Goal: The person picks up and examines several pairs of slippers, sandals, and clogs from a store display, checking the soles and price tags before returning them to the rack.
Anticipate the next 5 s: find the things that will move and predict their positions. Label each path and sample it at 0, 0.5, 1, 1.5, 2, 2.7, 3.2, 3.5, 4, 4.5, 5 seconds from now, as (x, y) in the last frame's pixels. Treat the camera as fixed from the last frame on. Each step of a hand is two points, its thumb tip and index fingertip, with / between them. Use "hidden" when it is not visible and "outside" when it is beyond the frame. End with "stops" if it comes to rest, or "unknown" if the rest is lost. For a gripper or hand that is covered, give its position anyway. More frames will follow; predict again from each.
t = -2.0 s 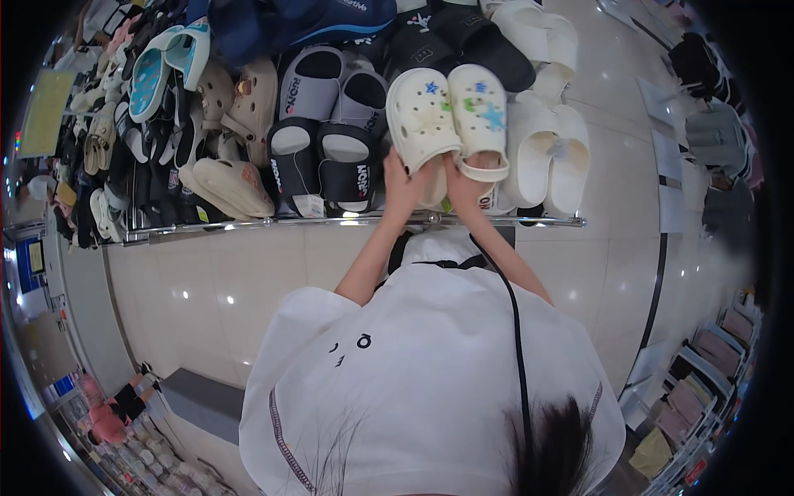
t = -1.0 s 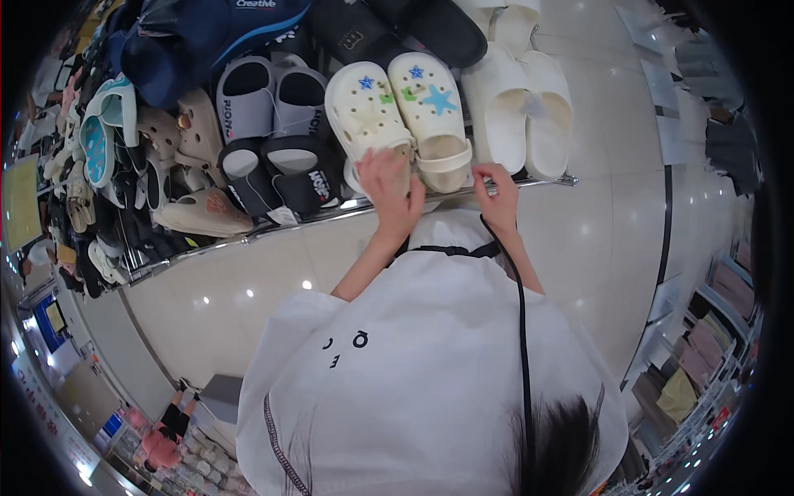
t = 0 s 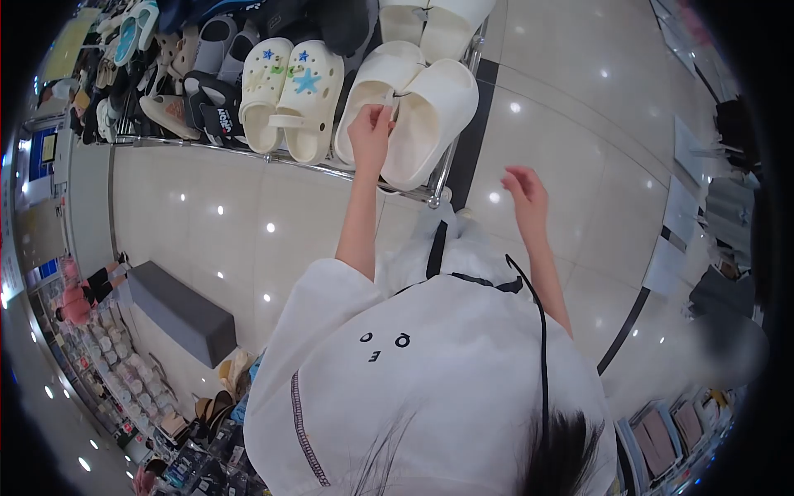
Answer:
white slides, first pair: (407, 112) (407, 108) (433, 83) (426, 75) (426, 86) (414, 113) (395, 106) (375, 87) (402, 102) (413, 79) (368, 146)
left hand: (390, 110)/(388, 113) (385, 98)/(391, 96) (371, 81)/(391, 71) (372, 105)/(382, 90) (415, 108)/(411, 100) (446, 138)/(435, 115) (448, 138)/(440, 112) (362, 110)/(354, 84) (359, 116)/(357, 85) (408, 111)/(384, 84) unknown
right hand: (508, 179)/(508, 170) (435, 133)/(475, 118) (464, 114)/(511, 81) (479, 121)/(518, 59) (487, 111)/(518, 59) (464, 120)/(490, 73) (445, 118)/(482, 66) (451, 102)/(479, 58) (476, 98)/(487, 68) (502, 107)/(495, 51) (418, 200)/(385, 184)

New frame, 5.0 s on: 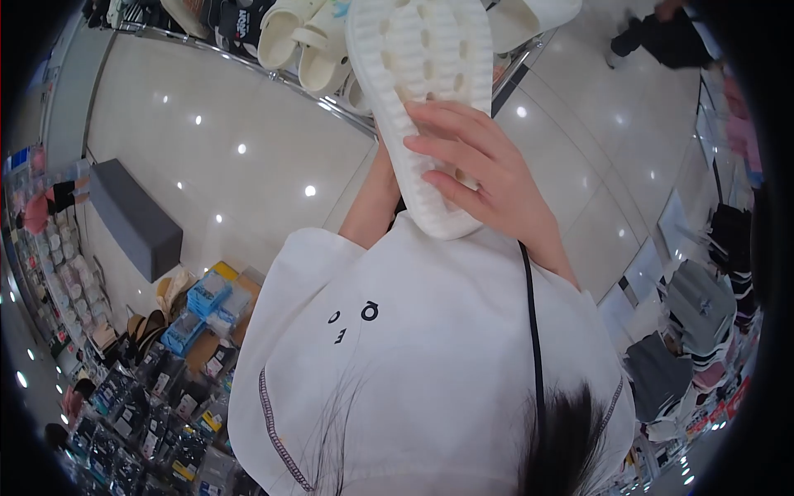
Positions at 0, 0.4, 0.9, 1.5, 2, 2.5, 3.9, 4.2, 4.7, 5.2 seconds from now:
white slides, first pair: (428, 99) (358, 110) (375, 88) (364, 64) (374, 62) (382, 24) outside stops
white slides, second pair: (533, 19) (533, 19) (533, 19) (533, 19) (533, 19) (533, 19) outside outside outside outside
right hand: (441, 171)/(418, 144) (430, 153)/(478, 75) (524, 112)/(517, 89) (501, 118)/(485, 88) (489, 92)/(467, 72) (475, 95)/(465, 84) (598, 49)/(587, 48) (581, 18)/(569, 14) (547, 19)/(539, 11) (540, 23)/(539, 2)

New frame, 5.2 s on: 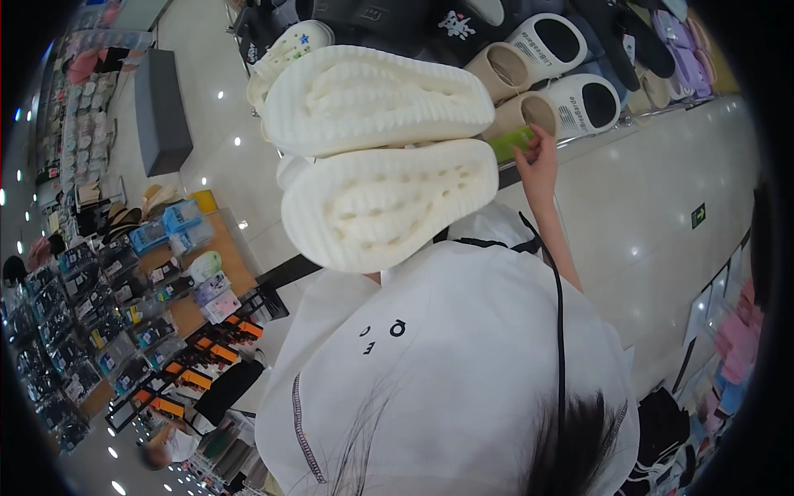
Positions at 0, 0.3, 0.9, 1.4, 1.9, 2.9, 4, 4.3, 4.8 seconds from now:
white slides, second pair: (382, 149) (360, 149) (377, 77) (424, 86) (440, 97) (447, 80) (461, 76) stops
left hand: (349, 140)/(340, 121) (340, 161)/(320, 141) (309, 132)/(344, 105) (361, 82)/(398, 84) (426, 114)/(438, 114) (419, 95)/(444, 106) (428, 142)/(409, 154) (481, 150)/(464, 160) (598, 37)/(561, 11)
right hand: (516, 152)/(531, 129) (518, 151)/(531, 128) (463, 184)/(483, 117) (525, 156)/(526, 125) (523, 193)/(542, 157) (463, 155)/(500, 124) (695, 93)/(692, 86) (661, 51)/(659, 43) (647, 45)/(644, 34)

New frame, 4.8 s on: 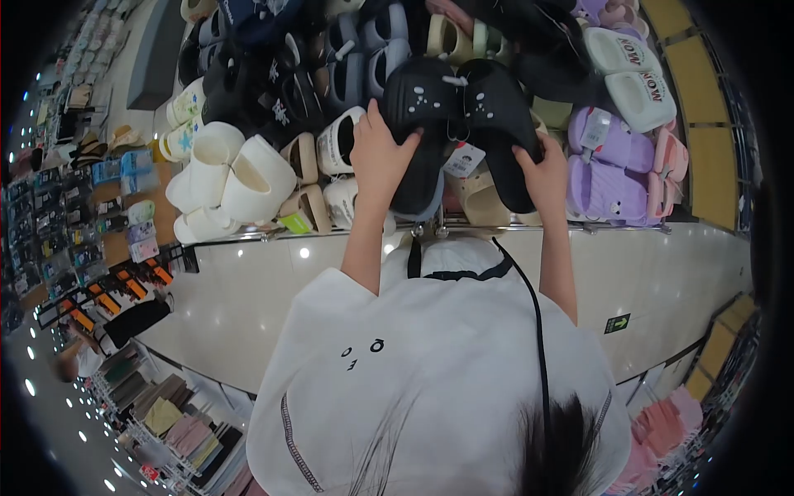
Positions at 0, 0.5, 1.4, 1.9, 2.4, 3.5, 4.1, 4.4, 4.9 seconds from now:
black slides with cat faces: (459, 130) (468, 119) (466, 135) (467, 138) (466, 162) (461, 176) (476, 133) (432, 150) (349, 147)
left hand: (418, 134)/(371, 103) (416, 132)/(382, 101) (341, 144)/(389, 125) (434, 197)/(399, 106) (400, 178)/(413, 120) (408, 202)/(417, 141) (408, 179)/(400, 133) (385, 175)/(402, 154) (308, 176)/(340, 146)
right hand: (516, 149)/(532, 133) (531, 175)/(536, 142) (581, 186)/(543, 158) (520, 196)/(524, 151) (547, 203)/(529, 167) (546, 159)/(515, 134) (556, 166)/(540, 144) (482, 200)/(500, 113) (399, 185)/(411, 110)

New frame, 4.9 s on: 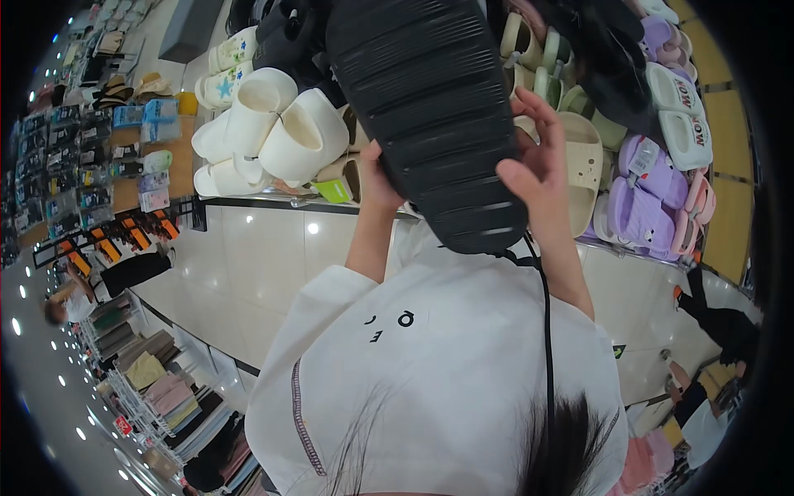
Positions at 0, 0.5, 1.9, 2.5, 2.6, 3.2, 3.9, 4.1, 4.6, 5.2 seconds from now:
black slides with cat faces: (432, 118) (501, 131) (507, 122) (564, 136) stops
pink slides with round badges: (692, 217) (692, 217) (692, 217) (692, 217) (695, 214) (709, 219) (710, 227) (710, 230) (686, 199) (701, 216)
left hand: (376, 140)/(411, 117) (388, 134)/(454, 129) (479, 145)/(463, 95) (642, 217)/(646, 192) (651, 228)/(655, 199) (648, 230)/(651, 199) (685, 225)/(676, 187) (684, 226)/(675, 191) (677, 204)/(664, 172) (679, 211)/(666, 176)
right hand: (500, 165)/(519, 95) (614, 167)/(578, 142) (576, 173)/(589, 153) (708, 240)/(706, 234) (707, 223)/(704, 218) (716, 225)/(709, 214) (717, 246)/(711, 224) (717, 253)/(716, 228) (726, 246)/(730, 235) (714, 229)/(718, 230)

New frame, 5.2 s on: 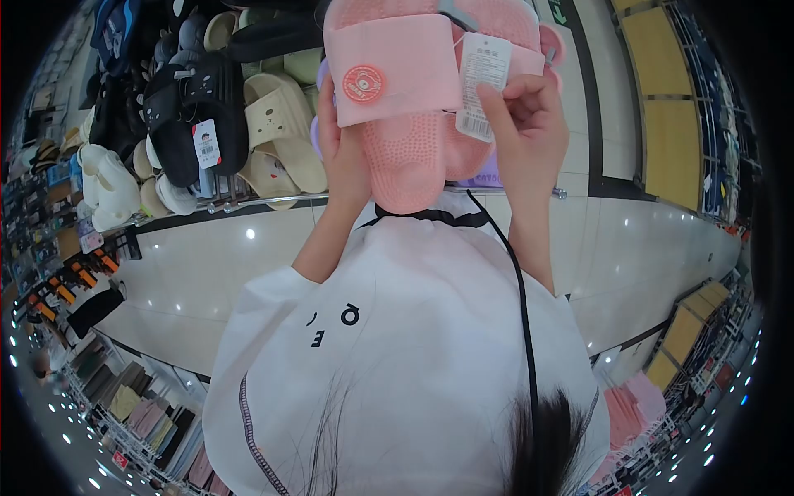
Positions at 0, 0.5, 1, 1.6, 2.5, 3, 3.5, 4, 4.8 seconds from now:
pink slides with round badges: (432, 89) (419, 82) (420, 85) (403, 76) (427, 87) (434, 96) (434, 102) (432, 108) (482, 123)
left hand: (357, 106)/(332, 74) (338, 110)/(322, 80) (334, 112)/(318, 79) (325, 113)/(298, 76) (353, 109)/(323, 62) (355, 95)/(340, 61) (381, 116)/(340, 74) (378, 121)/(357, 87) (472, 211)/(430, 89)
right hand: (478, 95)/(499, 94) (493, 112)/(525, 63) (486, 144)/(508, 78) (476, 134)/(502, 95) (504, 152)/(504, 142) (487, 154)/(474, 131) (492, 193)/(519, 142) (432, 217)/(507, 160) (496, 166)/(492, 139)

